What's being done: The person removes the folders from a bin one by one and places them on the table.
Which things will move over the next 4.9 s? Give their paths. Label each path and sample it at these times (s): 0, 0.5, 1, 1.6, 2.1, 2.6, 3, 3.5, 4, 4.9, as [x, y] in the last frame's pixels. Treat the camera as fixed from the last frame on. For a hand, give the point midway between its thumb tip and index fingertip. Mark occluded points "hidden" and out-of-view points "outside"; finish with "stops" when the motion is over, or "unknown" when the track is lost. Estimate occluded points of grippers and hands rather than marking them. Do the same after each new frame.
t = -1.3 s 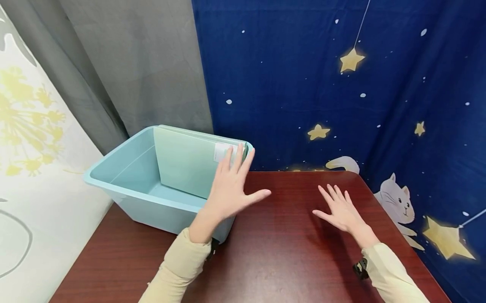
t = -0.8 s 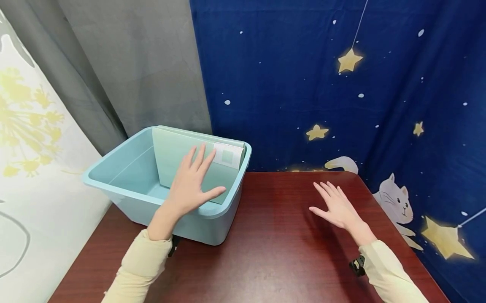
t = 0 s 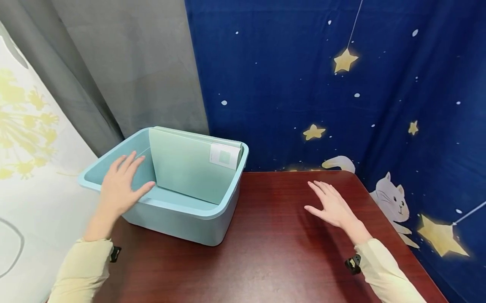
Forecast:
left hand: [144, 169] [110, 169] [103, 172] stops
right hand: [304, 196] [298, 195] [284, 185] [266, 168] [254, 160] [244, 155] [236, 154] [232, 153] [228, 151] [217, 156]

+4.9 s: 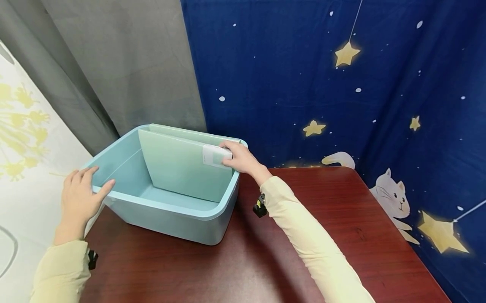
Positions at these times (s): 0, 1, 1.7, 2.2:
mint green folder with white label: [186, 167] [187, 153] [189, 127] [200, 104]
right hand: [216, 155] [217, 136] [235, 120] [255, 111]

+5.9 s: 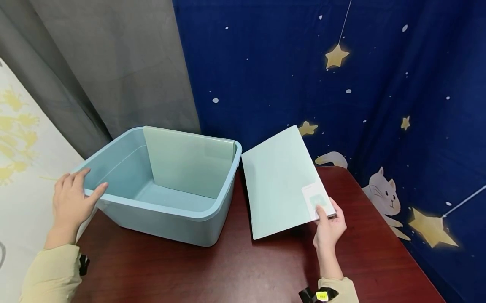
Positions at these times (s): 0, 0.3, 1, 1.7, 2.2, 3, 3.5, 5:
mint green folder with white label: [283, 183] [280, 188] [271, 195] [268, 202] [266, 205] stops
right hand: [319, 202] [314, 208] [303, 213] [299, 215] [298, 218] [297, 219] [298, 215] [271, 173]

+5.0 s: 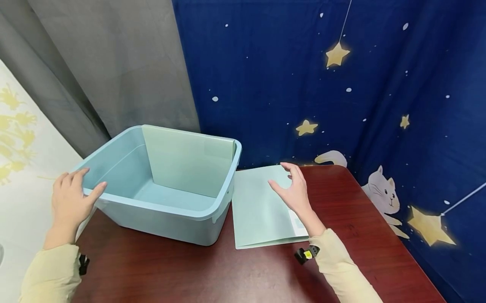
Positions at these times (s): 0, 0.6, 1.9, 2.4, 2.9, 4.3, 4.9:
plain mint green folder: [188, 162] [188, 162] [188, 162] [188, 162] [189, 161] [186, 160] [189, 146]
right hand: [271, 172] [257, 155] [228, 141] [223, 141] [222, 138] [211, 142] [215, 126]

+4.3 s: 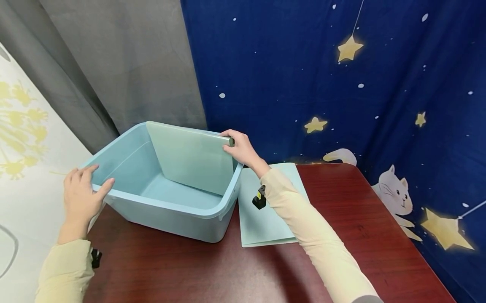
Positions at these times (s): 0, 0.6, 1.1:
plain mint green folder: [192, 158] [195, 144] [197, 122]
right hand: [217, 140] [222, 124] [236, 110]

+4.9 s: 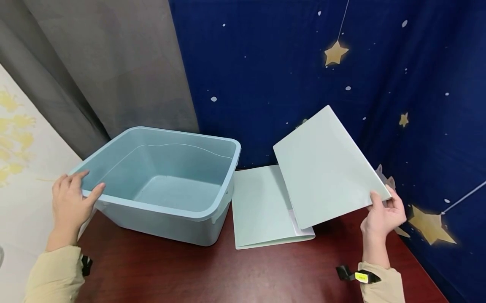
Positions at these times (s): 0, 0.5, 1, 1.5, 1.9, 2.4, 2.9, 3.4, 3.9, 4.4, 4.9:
plain mint green folder: [327, 170] [331, 182] [331, 190] [333, 195] [332, 196] [333, 196] [336, 197] [338, 198] stops
right hand: [375, 189] [375, 199] [375, 206] [375, 210] [373, 210] [373, 210] [378, 211] [380, 212] [384, 213] stops

